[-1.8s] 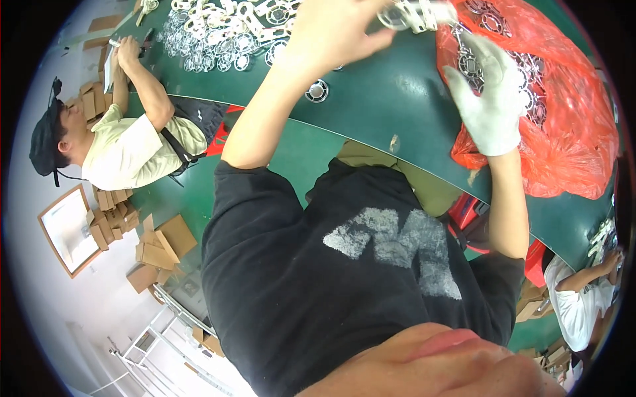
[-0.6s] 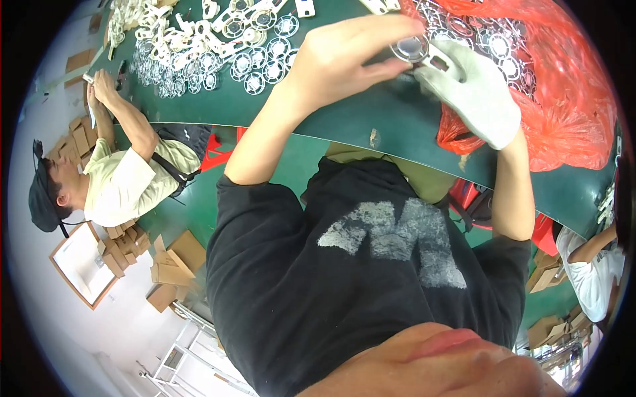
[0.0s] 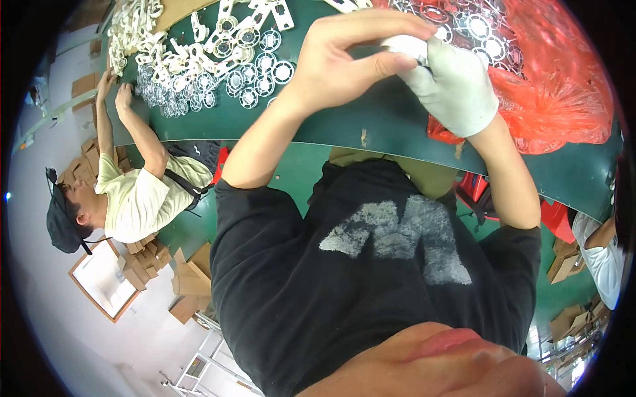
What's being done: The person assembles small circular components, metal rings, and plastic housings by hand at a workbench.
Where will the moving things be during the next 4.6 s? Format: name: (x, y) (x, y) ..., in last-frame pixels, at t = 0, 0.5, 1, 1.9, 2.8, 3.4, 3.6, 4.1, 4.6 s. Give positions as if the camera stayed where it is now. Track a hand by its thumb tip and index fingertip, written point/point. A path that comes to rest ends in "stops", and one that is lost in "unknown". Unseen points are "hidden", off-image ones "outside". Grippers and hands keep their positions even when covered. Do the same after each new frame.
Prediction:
white plastic housing: hidden (336, 1) (362, 22) (415, 46) (419, 57) (372, 53) (362, 49) hidden hidden
chrome spoked ring: hidden hidden hidden (355, 41) (394, 45) (376, 56) hidden hidden hidden
chrome spoked ring: hidden hidden hidden hidden (314, 10) (314, 10) (314, 10) (314, 10) (334, 13)
left hand: (414, 62)/(430, 35) outside (351, 13)/(308, 9) (377, 61)/(344, 29) (401, 73)/(405, 30) (401, 83)/(400, 27) (375, 57)/(382, 30) outside (334, 9)/outside
right hand: (391, 66)/(398, 50) (400, 52)/(399, 31) (382, 57)/(388, 5) (417, 62)/(416, 40) (412, 73)/(413, 61) (376, 78)/(369, 66) (363, 68)/(366, 62) (402, 55)/(399, 32) (398, 60)/(394, 35)

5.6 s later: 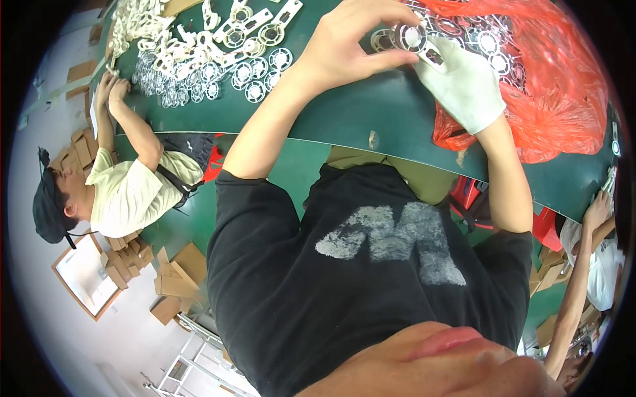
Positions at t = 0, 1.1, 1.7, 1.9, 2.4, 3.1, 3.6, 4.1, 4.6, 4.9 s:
white plastic housing: (427, 52) (455, 49) (430, 50) (417, 44) hidden hidden hidden hidden hidden hidden
white plastic housing: (386, 40) hidden hidden hidden (389, 42) (392, 42) (393, 33) (430, 42) (427, 50) (444, 70)
chrome spoked ring: hidden hidden hidden hidden hidden (286, 60) (321, 75) (413, 33) (405, 41) hidden
left hand: (406, 52)/(416, 19) (382, 59)/(423, 35) (379, 42)/(378, 4) (372, 34)/outside outside (306, 66)/(285, 51) (333, 90)/(321, 62) (406, 47)/(423, 16) (403, 57)/(416, 27) (413, 68)/(446, 51)
right hand: (415, 56)/(423, 44) (400, 66)/(392, 72) (372, 51)/(385, 52) (361, 47)/(362, 40) (402, 53)/(397, 41) (414, 46)/(393, 22) (407, 36)/(399, 14) (425, 50)/(429, 27) (422, 60)/(427, 33) (414, 72)/(418, 62)

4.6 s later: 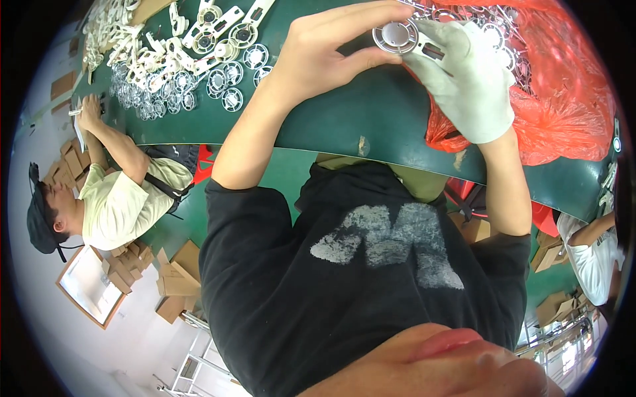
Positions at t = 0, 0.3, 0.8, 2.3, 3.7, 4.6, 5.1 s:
white plastic housing: (421, 45) (442, 69) (414, 41) hidden hidden hidden hidden
white plastic housing: hidden hidden hidden (394, 58) (416, 59) hidden hidden
chrome spoked ring: hidden hidden hidden (289, 72) (408, 71) hidden hidden
left hand: (394, 53)/(410, 19) (406, 67)/(446, 52) (422, 57)/(441, 31) (290, 68)/(288, 59) (396, 82)/(437, 43) outside (344, 74)/(346, 33)
right hand: (415, 55)/(422, 24) (407, 71)/(411, 57) (393, 62)/(405, 48) (399, 65)/(399, 45) (392, 71)/(389, 59) (407, 48)/(405, 30) (387, 67)/(371, 24)

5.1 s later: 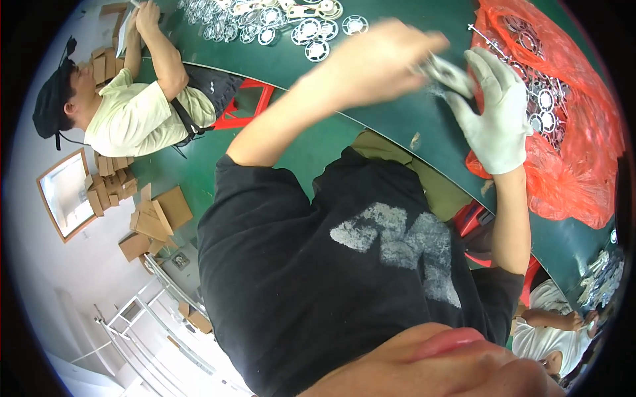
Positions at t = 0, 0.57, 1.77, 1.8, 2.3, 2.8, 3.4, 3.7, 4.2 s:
white plastic housing: (447, 73) (464, 79) (472, 86) (474, 88) (489, 34) hidden hidden hidden hidden
chrome spoked ring: (355, 27) (372, 24) (469, 97) (472, 97) hidden hidden hidden hidden hidden
left hand: (421, 77)/(440, 45) (377, 37)/(381, 7) (466, 111)/(487, 82) (469, 115)/(489, 81) outside outside outside (451, 83)/(454, 56) (347, 30)/(328, 16)
right hand: (460, 86)/(468, 47) (458, 90)/(468, 76) (453, 96)/(456, 88) (454, 95)/(458, 85) (471, 79)/(484, 59) (469, 85)/(470, 67) (469, 89)/(469, 73) (458, 94)/(475, 47) (462, 92)/(472, 75)

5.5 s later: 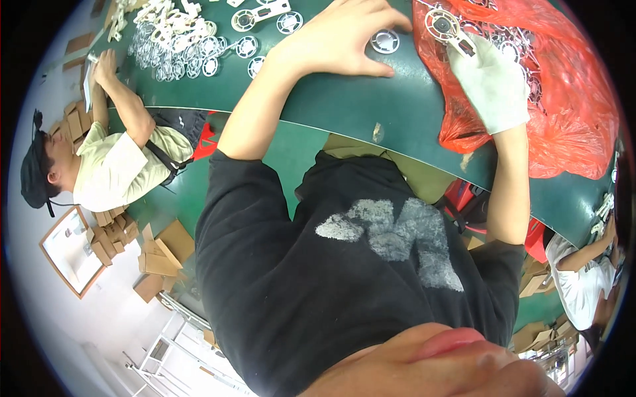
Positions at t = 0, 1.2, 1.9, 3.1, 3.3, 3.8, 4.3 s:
white plastic housing: (449, 31) (449, 63) (432, 56) hidden hidden hidden hidden
chrome spoked ring: (385, 41) (443, 49) hidden hidden hidden hidden hidden
white plastic housing: hidden hidden hidden (430, 13) (440, 42) (421, 46) (444, 50)
chrome spoked ring: (289, 23) (289, 23) (289, 23) (289, 23) (289, 23) (296, 18) (435, 34)
left hand: (387, 71)/(408, 30) (431, 77)/(455, 41) (442, 69)/(458, 53) (416, 13)/outside (421, 47)/(440, 15) (311, 18)/outside (434, 57)/(439, 16)
right hand: (454, 47)/(459, 38) (442, 67)/(450, 95) (412, 67)/(409, 48) (428, 50)/(447, 11) (431, 53)/(442, 20) (419, 61)/(428, 44) (437, 56)/(440, 38)

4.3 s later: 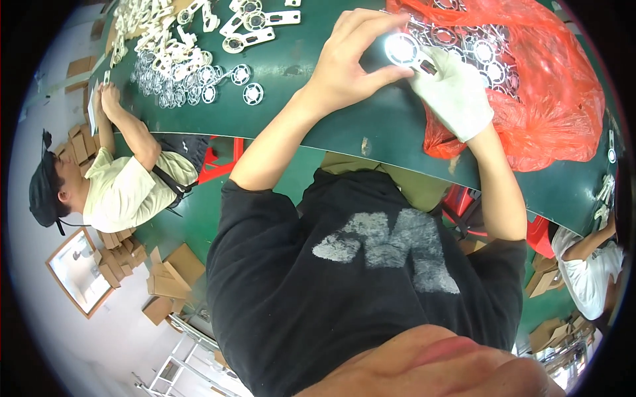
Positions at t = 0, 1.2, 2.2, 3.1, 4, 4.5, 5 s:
white plastic housing: (420, 61) (417, 47) hidden hidden hidden hidden hidden
white plastic housing: (246, 40) (246, 40) (365, 41) (386, 63) (416, 65) (406, 61) (402, 55)
chrome spoked ring: (253, 93) (253, 93) (253, 93) (347, 80) (398, 59) (401, 72) (386, 44)
left hand: (408, 70)/(407, 30) (422, 36)/(426, 31) (357, 46)/(362, 28) (362, 104)/(347, 59) (392, 75)/(395, 39) (411, 86)/(422, 51) (400, 35)/(398, 34)
right hand: (413, 68)/(416, 50) (406, 63)/(413, 50) (400, 75)/(404, 37) (414, 65)/(397, 73) (418, 73)/(407, 74) (391, 79)/(396, 70) (393, 73)/(402, 59)

